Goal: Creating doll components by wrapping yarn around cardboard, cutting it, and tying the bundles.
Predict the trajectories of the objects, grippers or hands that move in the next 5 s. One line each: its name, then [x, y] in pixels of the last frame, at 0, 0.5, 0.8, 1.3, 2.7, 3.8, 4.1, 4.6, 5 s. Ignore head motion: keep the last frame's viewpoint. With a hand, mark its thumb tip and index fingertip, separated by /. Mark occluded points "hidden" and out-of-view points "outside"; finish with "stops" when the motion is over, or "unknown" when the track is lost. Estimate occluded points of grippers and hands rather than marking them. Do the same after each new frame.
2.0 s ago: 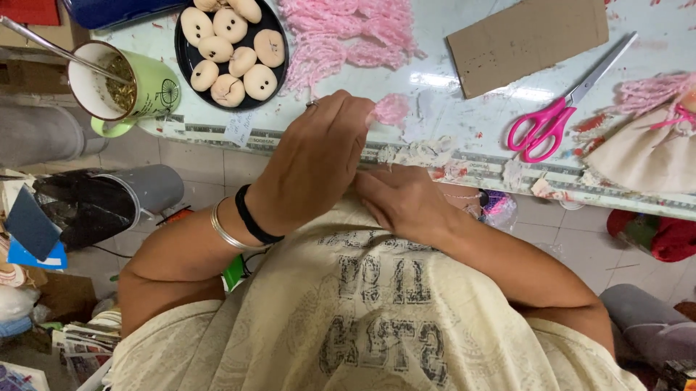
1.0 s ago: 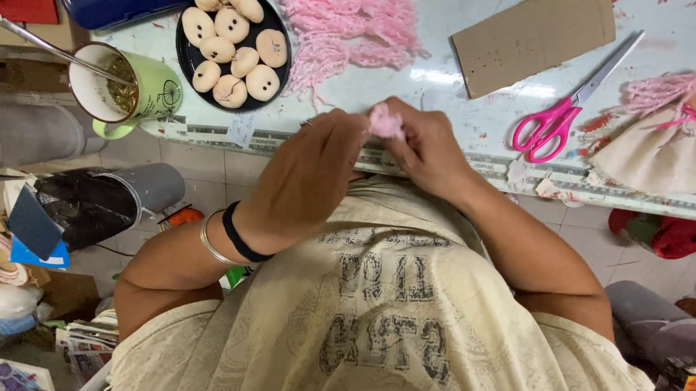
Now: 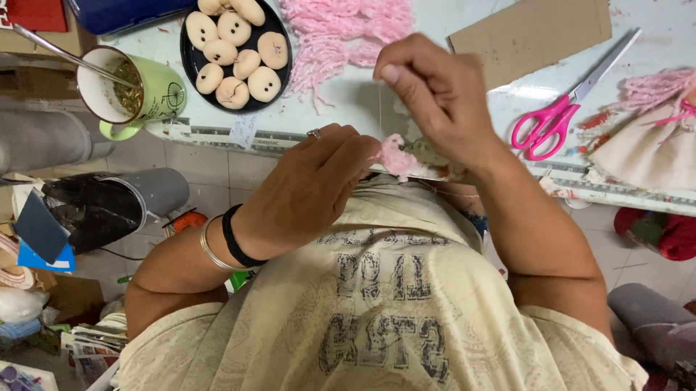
small pink yarn bundle: [395, 159] [369, 103] [376, 122] [377, 120] [373, 79] [378, 118] [386, 119] [401, 125] [400, 127]
left hand: [348, 163]/[363, 173] [330, 112]/[342, 123] [348, 136]/[374, 141] [337, 124]/[353, 128] [343, 78]/[345, 80] [362, 119]/[373, 116] [366, 124]/[372, 116] [376, 143]/[369, 150] [385, 136]/[377, 131]
right hand: [386, 71]/[377, 79] [357, 178]/[337, 174] [409, 162]/[393, 149] [369, 145]/[357, 152] [355, 153]/[356, 152] [391, 129]/[403, 113] [384, 138]/[403, 101] [414, 123]/[417, 114] [413, 126]/[415, 121]

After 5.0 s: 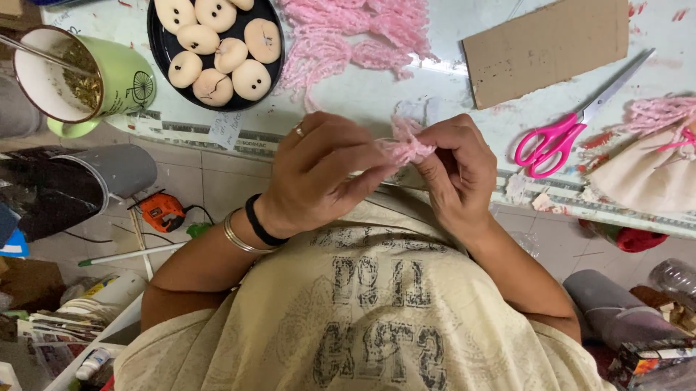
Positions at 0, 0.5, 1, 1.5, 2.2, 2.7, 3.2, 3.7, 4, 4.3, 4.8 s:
small pink yarn bundle: [406, 148] [408, 153] [408, 157] [421, 169] [408, 170] [402, 164] [400, 157] [390, 167] [395, 157] [378, 141] [375, 149]
left hand: [390, 161]/[383, 156] [379, 153]/[390, 126] [369, 139]/[378, 135] [400, 174]/[398, 158] [378, 158]/[381, 158] [371, 146]/[369, 148] [370, 153]/[383, 139] [375, 148]/[379, 159] [375, 145]/[376, 156] [344, 113]/[350, 115] [344, 103]/[357, 104]
right hand: [418, 145]/[420, 138] [427, 154]/[422, 148] [430, 160]/[429, 151] [437, 170]/[442, 159] [432, 172]/[427, 160] [430, 168]/[426, 158] [417, 162]/[420, 154] [391, 174]/[395, 157] [397, 155]/[403, 148] [405, 166]/[409, 155] [377, 180]/[378, 178]

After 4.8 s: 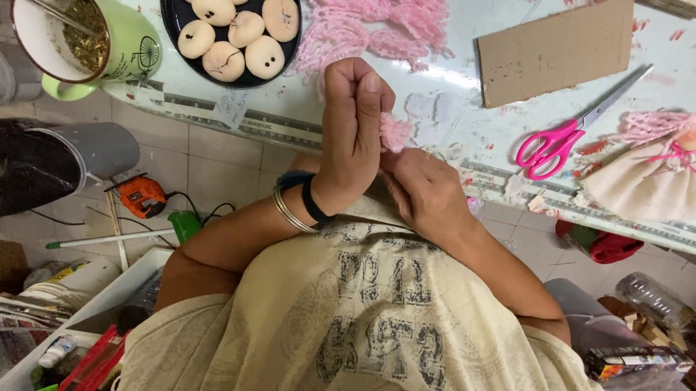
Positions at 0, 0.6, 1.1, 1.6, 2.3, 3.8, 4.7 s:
small pink yarn bundle: [394, 133] [406, 150] [413, 163] [399, 154] [407, 157] [405, 147] [409, 149]
left hand: [368, 82]/[378, 86] [377, 114]/[382, 132] [406, 134]/[404, 143] [378, 106]/[378, 100] [388, 111]/[386, 106] [382, 120]/[388, 140] [403, 114]/[398, 104]
right hand: [385, 168]/[387, 166] [441, 130]/[433, 122] [469, 155]/[460, 151] [436, 170]/[439, 164] [441, 158]/[409, 137] [479, 155]/[477, 133] [504, 181]/[492, 180]

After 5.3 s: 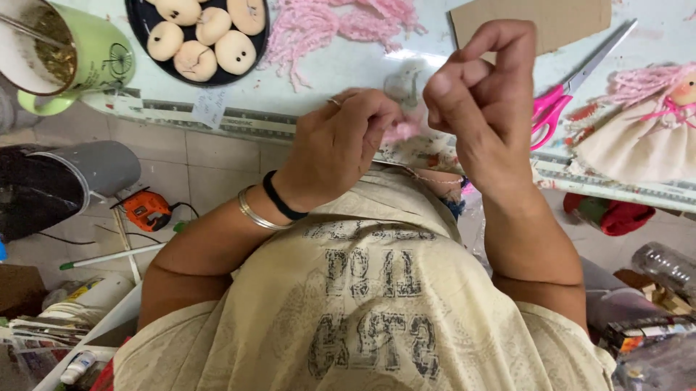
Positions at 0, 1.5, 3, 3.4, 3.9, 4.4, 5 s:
small pink yarn bundle: [400, 130] hidden [401, 161] [415, 111] [419, 110] [404, 130] [402, 132]
sewing needle with thread: hidden [407, 111] [430, 148] [428, 143] [420, 137] [446, 169] [422, 163]
left hand: [383, 116]/[386, 116] [394, 110]/[393, 105] [412, 136]/[426, 117] [404, 132]/[413, 134] [385, 129]/[397, 129] [360, 112]/[379, 113] [348, 94]/[361, 89]
right hand: [437, 75]/[467, 59] [421, 114]/[424, 112] [435, 137]/[446, 143] [442, 152]/[447, 152] [439, 152]/[436, 150] [435, 155]/[450, 157] [439, 154]/[454, 154]

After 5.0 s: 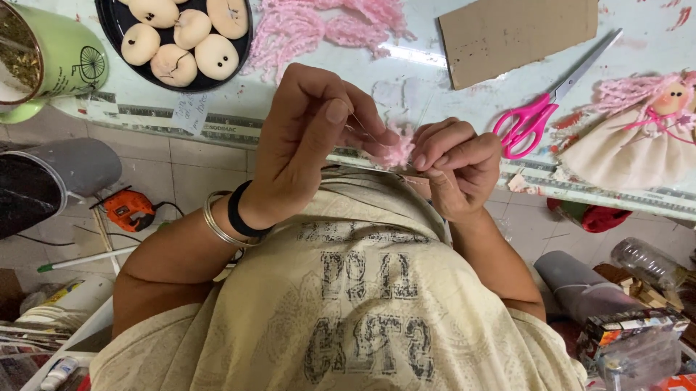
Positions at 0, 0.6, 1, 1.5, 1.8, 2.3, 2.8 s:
sewing needle with thread: [413, 174] [416, 159] [418, 148] [431, 128] [423, 129] [420, 135] [427, 133]
left hand: [339, 111]/[352, 104] [388, 140]/[393, 141] [401, 164]/[389, 125] [402, 169]/[390, 140] [401, 175]/[397, 143] [414, 164]/[408, 155] [399, 145]/[407, 135]
right hand: [431, 165]/[445, 164] [418, 159]/[413, 144] [427, 156]/[425, 153] [436, 142]/[431, 142] [434, 142]/[429, 143] [430, 147]/[420, 146] [435, 144]/[426, 145]

